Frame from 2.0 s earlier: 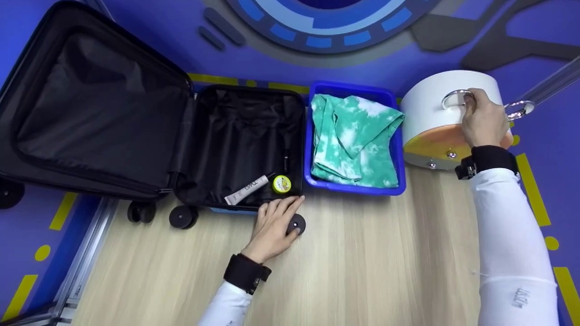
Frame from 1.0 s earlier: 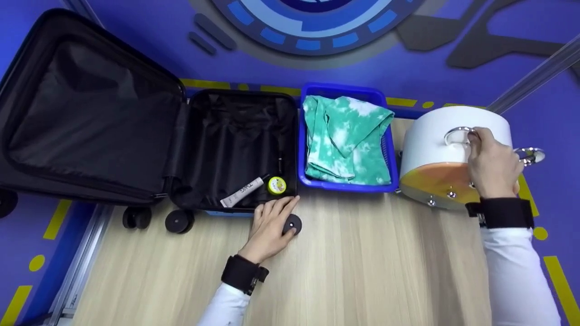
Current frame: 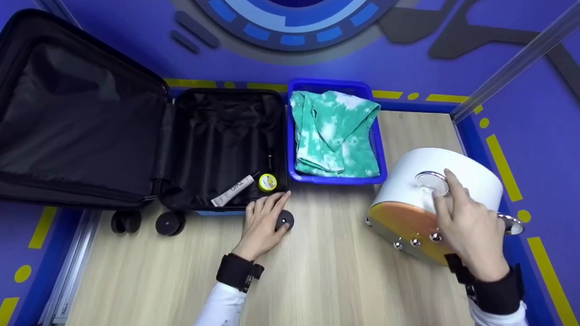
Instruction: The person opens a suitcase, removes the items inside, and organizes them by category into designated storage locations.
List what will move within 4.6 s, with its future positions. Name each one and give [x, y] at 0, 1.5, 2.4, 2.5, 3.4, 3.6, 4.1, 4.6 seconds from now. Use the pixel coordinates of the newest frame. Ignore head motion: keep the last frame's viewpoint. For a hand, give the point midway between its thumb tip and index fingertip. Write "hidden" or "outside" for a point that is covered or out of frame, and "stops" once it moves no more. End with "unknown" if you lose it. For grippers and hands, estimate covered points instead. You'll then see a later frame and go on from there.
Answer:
white three-drawer organizer: [433, 205] [394, 226] [387, 229] stops
left hand: [292, 211] [293, 210] [309, 213] [319, 215] [349, 223] [344, 222] [324, 223] [317, 223]
right hand: [444, 184] [352, 244] [420, 240] [431, 221] [412, 213] stops

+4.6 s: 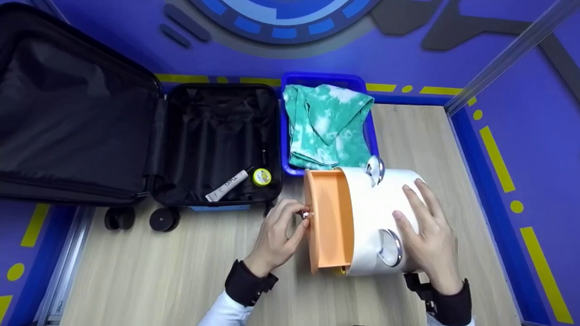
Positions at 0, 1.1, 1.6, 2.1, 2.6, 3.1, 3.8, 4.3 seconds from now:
cosmetic tube with black cap: [228, 186] [234, 181] [242, 176] [238, 169] [291, 151] [341, 201] [340, 229] [329, 221]
left hand: [310, 216] [247, 175] [243, 184] [250, 168] [301, 154] [347, 200] [349, 234] [339, 234]

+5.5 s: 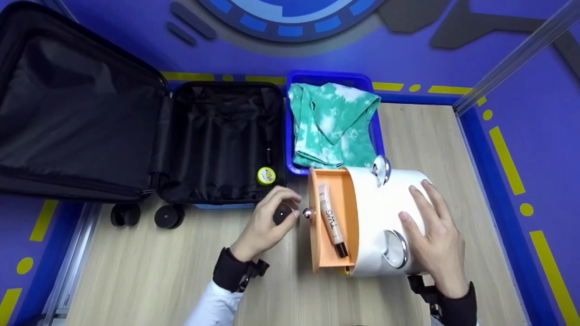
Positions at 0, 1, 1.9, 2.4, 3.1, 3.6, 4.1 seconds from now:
left hand: [303, 207] [325, 218] [345, 218] [332, 220] [334, 224] [320, 224] [300, 224]

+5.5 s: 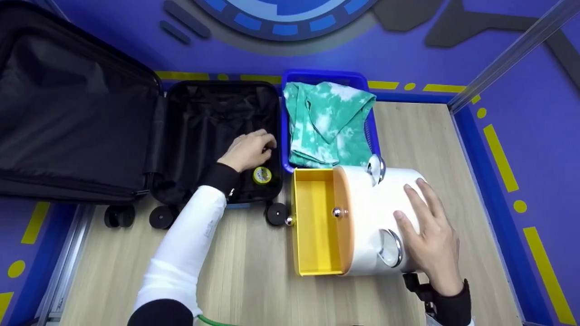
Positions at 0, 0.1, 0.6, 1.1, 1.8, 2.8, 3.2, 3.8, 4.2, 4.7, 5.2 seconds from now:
small round yellow jar: [262, 176] [262, 176] [265, 177] [270, 155] [305, 184] hidden hidden [312, 222] stops
left hand: [277, 154] [275, 161] [268, 179] [279, 159] [313, 189] [320, 225] [321, 223] [322, 222] [295, 201] [290, 222] [296, 223]

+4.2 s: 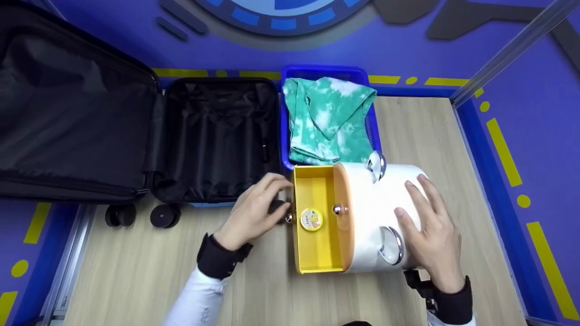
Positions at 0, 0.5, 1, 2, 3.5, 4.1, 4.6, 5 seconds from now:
left hand: [295, 199] [290, 219] [297, 221] [330, 220] [279, 154] [272, 154] [269, 164] [270, 158]

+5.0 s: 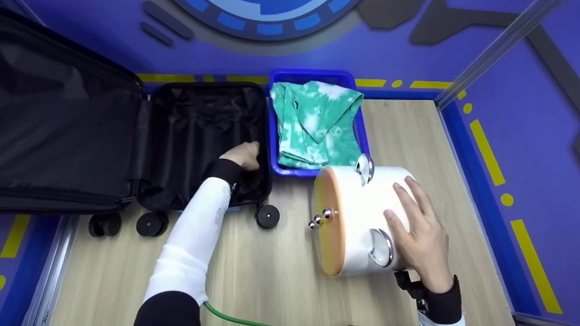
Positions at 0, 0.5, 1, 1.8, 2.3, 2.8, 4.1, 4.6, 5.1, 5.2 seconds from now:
slim black lipstick: hidden [266, 151] [289, 213] [308, 224] [303, 225] [301, 226] [306, 228] [314, 241] stops
left hand: [259, 162] [272, 157] [297, 220] [315, 230] [311, 229] [309, 230] [316, 227] [315, 240] [310, 241] [310, 243]

